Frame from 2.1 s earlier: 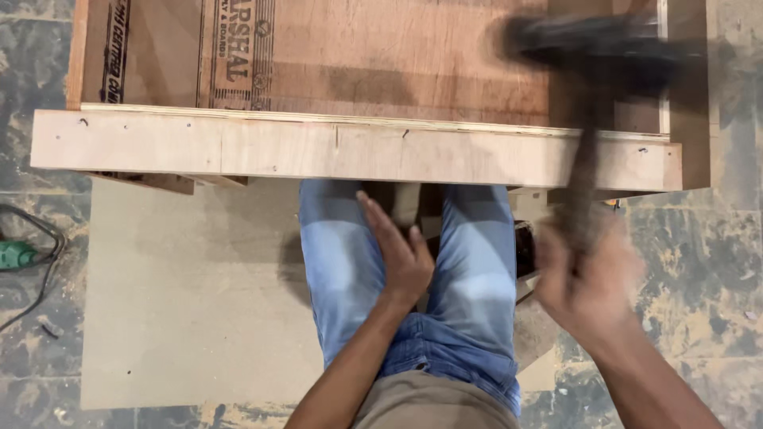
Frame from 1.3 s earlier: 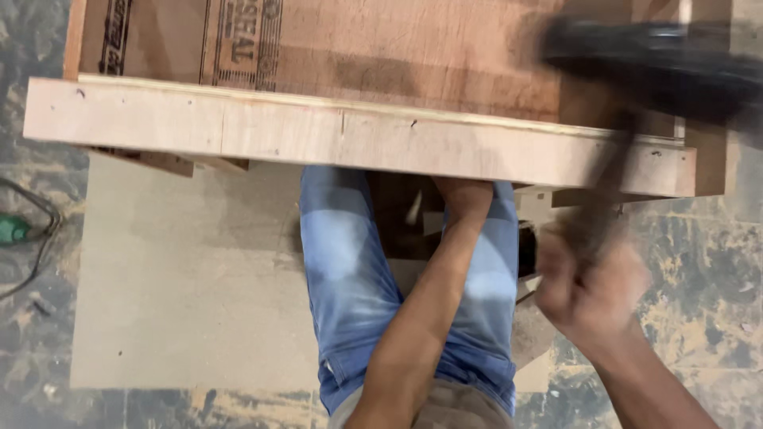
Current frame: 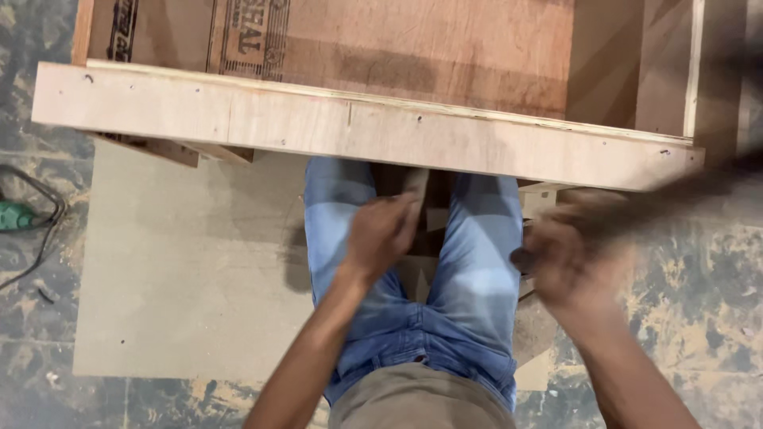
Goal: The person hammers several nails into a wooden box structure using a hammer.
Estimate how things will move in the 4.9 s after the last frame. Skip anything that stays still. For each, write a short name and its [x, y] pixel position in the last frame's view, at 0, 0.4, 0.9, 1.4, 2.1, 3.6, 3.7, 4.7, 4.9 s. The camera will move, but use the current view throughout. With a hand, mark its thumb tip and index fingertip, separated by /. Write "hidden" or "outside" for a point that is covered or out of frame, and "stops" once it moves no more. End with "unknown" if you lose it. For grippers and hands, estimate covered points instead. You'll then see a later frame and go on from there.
ball-peen hammer with wooden handle: [674, 200] [650, 186] [473, 150] [455, 160] [677, 234] [704, 197] [649, 189] [437, 226] [439, 225]
thin steel nail: hidden hidden hidden hidden hidden [470, 278] [450, 291] [327, 99] [327, 98]
left hand: [415, 208]/[415, 196] [374, 162]/[372, 137] [371, 164]/[365, 136] [368, 163]/[363, 137] [478, 280]/[477, 268] [463, 292]/[464, 292] [440, 297]/[445, 287] [323, 110]/[321, 101] [322, 108]/[320, 98]
right hand: [541, 215]/[541, 216] [532, 214]/[532, 215] [471, 212]/[493, 190] [467, 216]/[486, 204] [652, 219]/[654, 211] [673, 207]/[666, 198] [617, 206]/[613, 199] [426, 255]/[421, 227] [430, 253]/[422, 236]

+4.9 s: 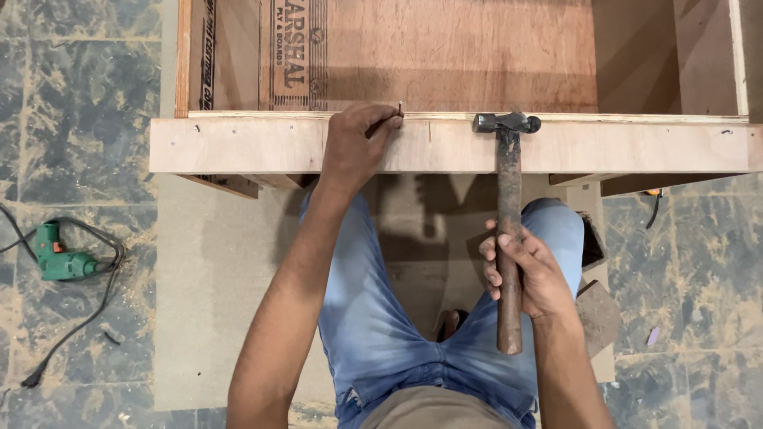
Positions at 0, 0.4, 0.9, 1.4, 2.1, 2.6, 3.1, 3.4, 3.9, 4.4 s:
ball-peen hammer with wooden handle: [509, 212] [507, 213] [547, 179] [523, 190] [511, 176] [479, 163] [483, 154] [492, 151] [468, 169] [478, 156]
thin steel nail: [401, 111] [402, 113] [402, 115] [402, 116] [403, 118] [401, 123] [401, 122] [401, 125] [396, 129] [395, 124]
left hand: [397, 120]/[394, 112] [400, 122]/[397, 115] [399, 123]/[397, 112] [399, 124]/[397, 114] [397, 127]/[395, 115] [396, 132]/[395, 120] [394, 134]/[397, 122] [397, 136]/[397, 124] [392, 138]/[392, 125] [389, 136]/[389, 125]
right hand: [506, 238]/[491, 225] [503, 240]/[489, 227] [537, 222]/[547, 228] [516, 228]/[521, 222] [515, 217]/[526, 196] [500, 210]/[521, 200] [502, 203]/[523, 189] [502, 208]/[527, 172] [494, 218]/[510, 211] [496, 215]/[514, 194]

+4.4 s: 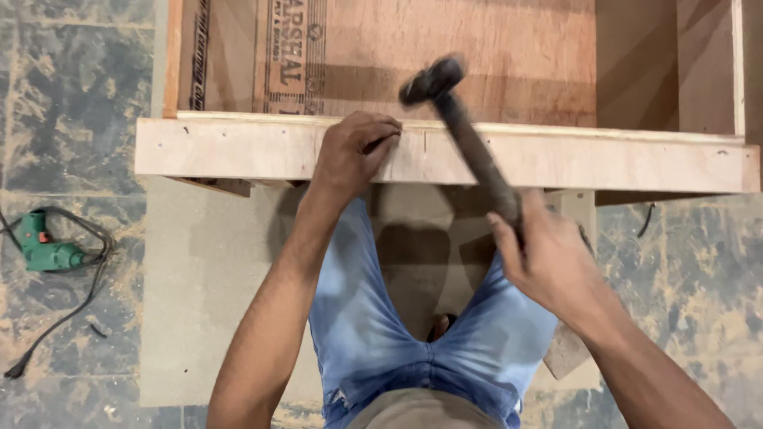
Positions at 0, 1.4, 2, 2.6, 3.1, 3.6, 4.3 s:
ball-peen hammer with wooden handle: [483, 164] [659, 219] [462, 176] [607, 237] [448, 184] [617, 218] [511, 206]
left hand: [394, 139]/[394, 128] [346, 130]/[361, 82] [347, 131]/[364, 84] [350, 133]/[367, 84] [348, 133]/[364, 84] [350, 133]/[366, 84] [414, 196]/[389, 173]
right hand: [499, 225]/[518, 205] [525, 233]/[534, 214] [476, 234]/[491, 213] [504, 241]/[502, 234] [459, 237]/[473, 222] [496, 253]/[499, 244] [496, 254]/[518, 229]

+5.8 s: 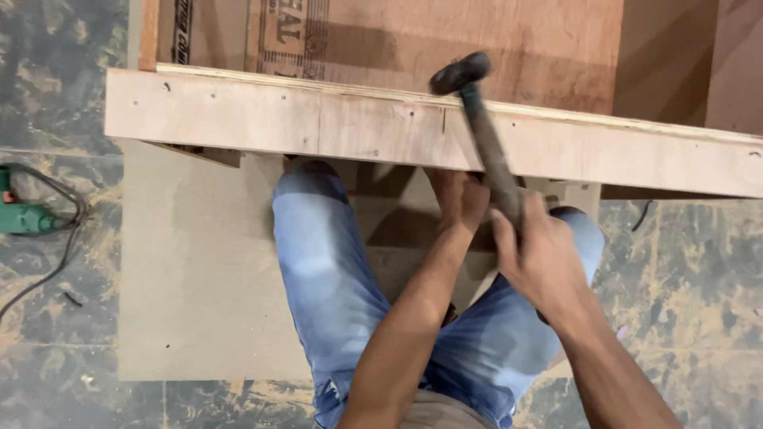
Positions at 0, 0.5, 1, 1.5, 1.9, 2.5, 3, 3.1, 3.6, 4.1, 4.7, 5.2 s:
ball-peen hammer with wooden handle: [491, 155] [553, 150] [652, 178] [573, 146] [489, 171] outside outside outside outside outside outside [666, 282]
thin steel nail: hidden hidden hidden hidden hidden hidden hidden hidden hidden [537, 270] [618, 287] [613, 155]
left hand: [495, 162]/[473, 137] [480, 178]/[469, 151] [476, 177]/[460, 142] [471, 174]/[457, 146] [486, 188]/[473, 163] [558, 244]/[553, 236] [524, 256]/[522, 250] [520, 258]/[520, 252] [517, 257]/[514, 257] [539, 266]/[534, 268] [613, 295]/[612, 287] [607, 166]/[608, 157]
right hand: [497, 216]/[516, 204] [525, 240]/[530, 231] [537, 247]/[551, 235] [537, 234]/[560, 216] [486, 228]/[507, 212] outside outside outside outside outside outside [627, 304]/[629, 296]

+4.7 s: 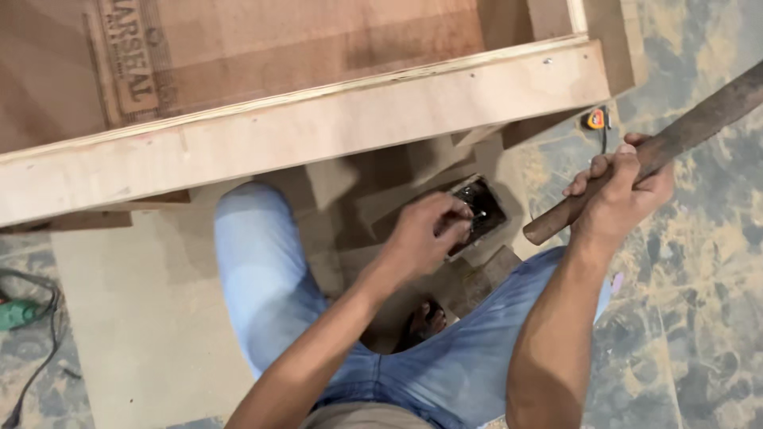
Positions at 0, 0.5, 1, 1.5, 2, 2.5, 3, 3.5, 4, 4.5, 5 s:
ball-peen hammer with wooden handle: [674, 141] [511, 193] [469, 220] [461, 216] [462, 218] [476, 211] [431, 128] [458, 100] [513, 120] [454, 139] [428, 133]
thin steel nail: [467, 216] [325, 77] [329, 75] [327, 75] [325, 77] [322, 80] [321, 85] [314, 86] stops
left hand: [464, 226]/[462, 217] [346, 91]/[341, 82] [351, 94]/[342, 86] [347, 95]/[342, 85] [347, 95]/[342, 85] [345, 96]/[340, 87] [349, 101]/[345, 86] [348, 101]/[348, 86] [350, 100]/[347, 89] [348, 99]/[348, 86] [347, 99]/[345, 83]
right hand: [631, 148]/[630, 140] [476, 232]/[481, 222] [452, 253]/[446, 245] [440, 253]/[442, 221] [444, 254]/[438, 236] [462, 246]/[457, 234] [460, 177]/[484, 157] [476, 182]/[503, 148] [479, 196]/[514, 168] [452, 192]/[477, 174] [452, 195]/[477, 176]

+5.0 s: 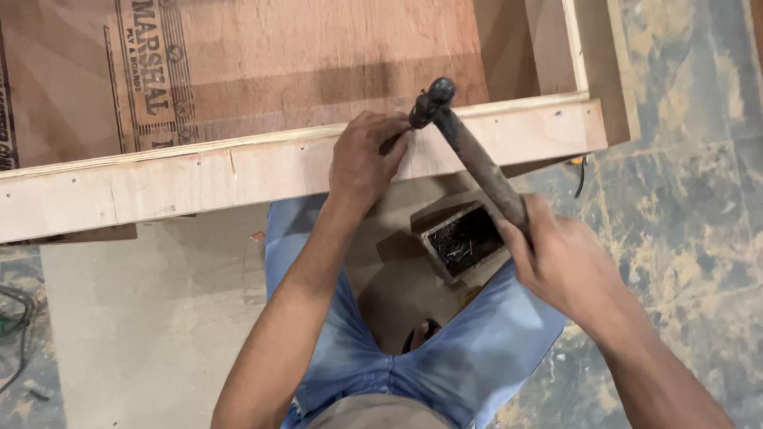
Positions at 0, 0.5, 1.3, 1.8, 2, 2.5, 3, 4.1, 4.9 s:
ball-peen hammer with wooden handle: [485, 173] [518, 162] [504, 162] [681, 283] [509, 194] [577, 34] [392, 24] [543, 77] [682, 152]
left hand: [408, 135]/[407, 121] [396, 153]/[415, 131] [366, 135]/[377, 81] [364, 133]/[373, 76] [362, 129]/[371, 73] [360, 107]/[352, 51] [362, 117]/[342, 53] [361, 116]/[345, 51] [360, 119]/[346, 62]
right hand: [505, 230]/[527, 215] [524, 232]/[549, 211] [509, 239]/[533, 223] [513, 252]/[518, 238] [518, 262]/[533, 242] [599, 76]/[618, 52] [588, 49]/[597, 30] [551, 158]/[577, 151] [581, 243]/[611, 237]

